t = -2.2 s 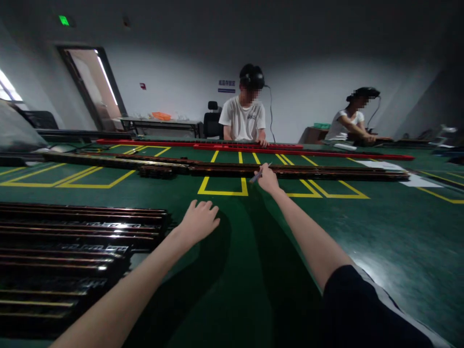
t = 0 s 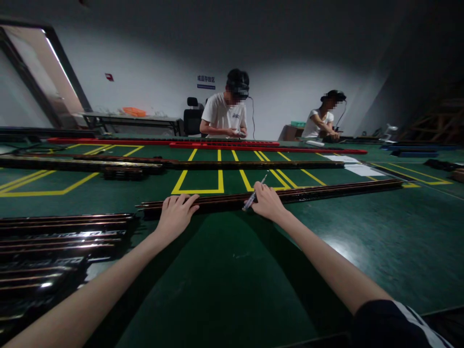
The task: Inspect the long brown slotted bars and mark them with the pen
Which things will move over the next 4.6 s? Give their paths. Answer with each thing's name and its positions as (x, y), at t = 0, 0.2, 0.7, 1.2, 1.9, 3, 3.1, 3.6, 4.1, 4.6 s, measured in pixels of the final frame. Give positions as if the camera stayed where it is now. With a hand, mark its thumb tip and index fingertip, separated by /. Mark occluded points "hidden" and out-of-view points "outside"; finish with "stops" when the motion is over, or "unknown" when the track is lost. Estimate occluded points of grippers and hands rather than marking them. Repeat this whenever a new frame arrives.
grey marking pen: (253, 196) (261, 198) (268, 198) (266, 201) (226, 202) (196, 196) (196, 197) (191, 202) (193, 199) (198, 194)
bundle of long brown slotted bars: (279, 197) (286, 198) (280, 202) (276, 202) (242, 207) (239, 209) stops
left hand: (195, 205)/(198, 196) (197, 206)/(200, 197) (190, 202)/(175, 187) (164, 192)/(163, 186) (159, 192)/(167, 192) (161, 193)/(169, 193) stops
right hand: (247, 200)/(252, 192) (253, 200)/(261, 195) (257, 199)/(269, 196) (257, 200)/(267, 196) (208, 197)/(205, 197) (172, 196)/(176, 203) (172, 198)/(175, 204) (172, 204)/(174, 205) (173, 204)/(177, 205) (177, 200)/(179, 203)

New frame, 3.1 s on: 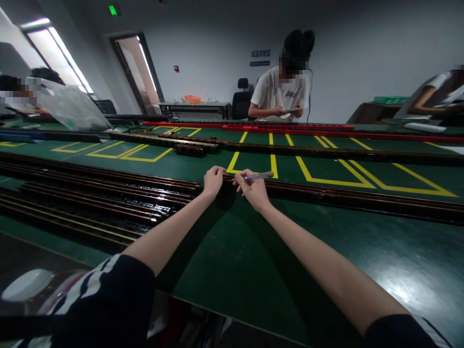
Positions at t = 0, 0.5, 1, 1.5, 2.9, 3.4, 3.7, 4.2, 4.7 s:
grey marking pen: (255, 177) (249, 181) (252, 179) (258, 174) (271, 179) stops
left hand: (221, 170)/(226, 171) (221, 170)/(228, 172) (221, 171)/(228, 173) (222, 171)/(228, 173) (234, 183)/(240, 177) (233, 185)/(240, 177) (233, 185)/(240, 178) (232, 183)/(240, 177) (228, 183)/(236, 175)
right hand: (234, 174)/(235, 181) (232, 181)/(233, 182) (233, 180)/(236, 182) (237, 178)/(238, 181) (251, 181)/(250, 184) (253, 179)/(254, 182) stops

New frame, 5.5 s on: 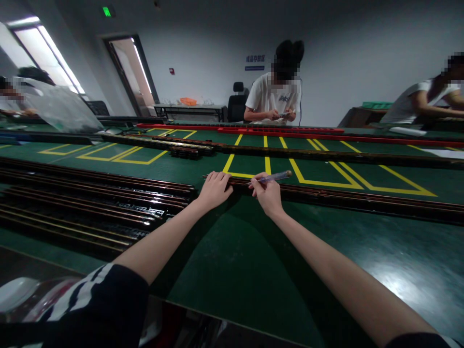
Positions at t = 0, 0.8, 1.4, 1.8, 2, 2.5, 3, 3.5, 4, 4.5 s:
grey marking pen: (272, 178) (270, 179) (266, 182) (268, 179) (268, 179) (268, 179) (273, 177) (281, 181) (285, 180) (287, 179)
bundle of long brown slotted bars: (327, 197) (327, 196) (326, 196) (326, 196) (325, 196) (325, 197) (328, 197) (339, 198) stops
left hand: (231, 185)/(231, 179) (221, 183)/(231, 176) (225, 185)/(232, 176) (229, 186)/(232, 177) (230, 186)/(233, 177) (230, 184)/(232, 177) (231, 185)/(233, 178) (231, 185)/(233, 178) (231, 185)/(233, 178) (238, 187)/(237, 177)
right hand: (251, 179)/(251, 184) (248, 179)/(249, 183) (245, 182)/(245, 184) (247, 180)/(247, 183) (247, 180)/(247, 183) (247, 180)/(248, 184) (254, 179)/(254, 184) (260, 185)/(260, 186) (264, 182)/(265, 186) (266, 181)/(267, 185)

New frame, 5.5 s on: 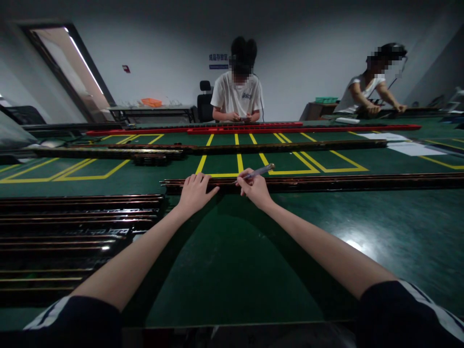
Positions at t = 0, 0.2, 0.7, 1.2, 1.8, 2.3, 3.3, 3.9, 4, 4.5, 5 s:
grey marking pen: (257, 173) (257, 173) (255, 173) (256, 172) (253, 175) (257, 172) (262, 173) (262, 173) (264, 174) stops
left hand: (217, 187)/(210, 179) (217, 186)/(212, 179) (212, 185)/(213, 179) (208, 185)/(214, 177) (204, 186)/(215, 177) (210, 187)/(215, 177) (221, 185)/(222, 176) (231, 186)/(224, 178) stops
right hand: (236, 178)/(238, 180) (237, 178)/(238, 180) (236, 177)/(238, 181) (236, 177)/(238, 180) (234, 179)/(235, 182) (237, 175)/(238, 180) (243, 179)/(245, 181) (243, 178)/(244, 181) (243, 178)/(245, 181) (246, 174)/(248, 180) (244, 177)/(248, 181)

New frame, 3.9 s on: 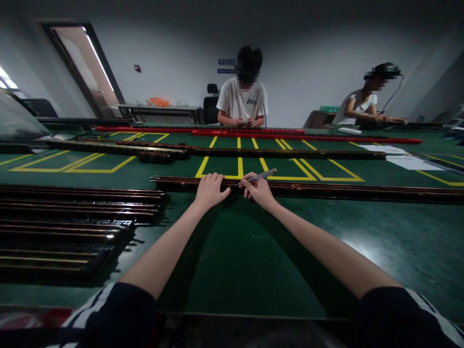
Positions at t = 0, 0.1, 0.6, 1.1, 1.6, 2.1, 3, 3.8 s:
bundle of long brown slotted bars: (291, 189) (290, 189) (284, 188) (285, 189) (285, 189) (285, 189) (283, 189) (281, 189)

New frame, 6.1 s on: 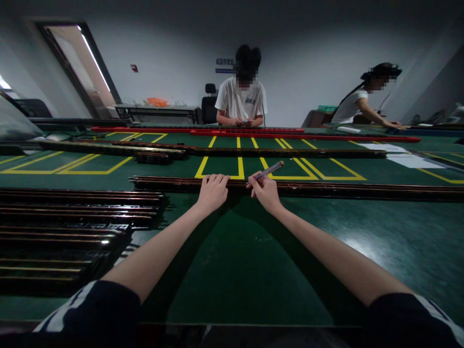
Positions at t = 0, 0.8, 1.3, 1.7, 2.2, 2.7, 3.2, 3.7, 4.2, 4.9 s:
left hand: (225, 186)/(230, 178) (228, 187)/(230, 178) (234, 188)/(229, 179) (233, 188)/(227, 180) (232, 187)/(228, 180) (229, 186)/(228, 180) (225, 185)/(231, 179) (222, 186)/(231, 178) (234, 188)/(229, 178) (233, 187)/(228, 179)

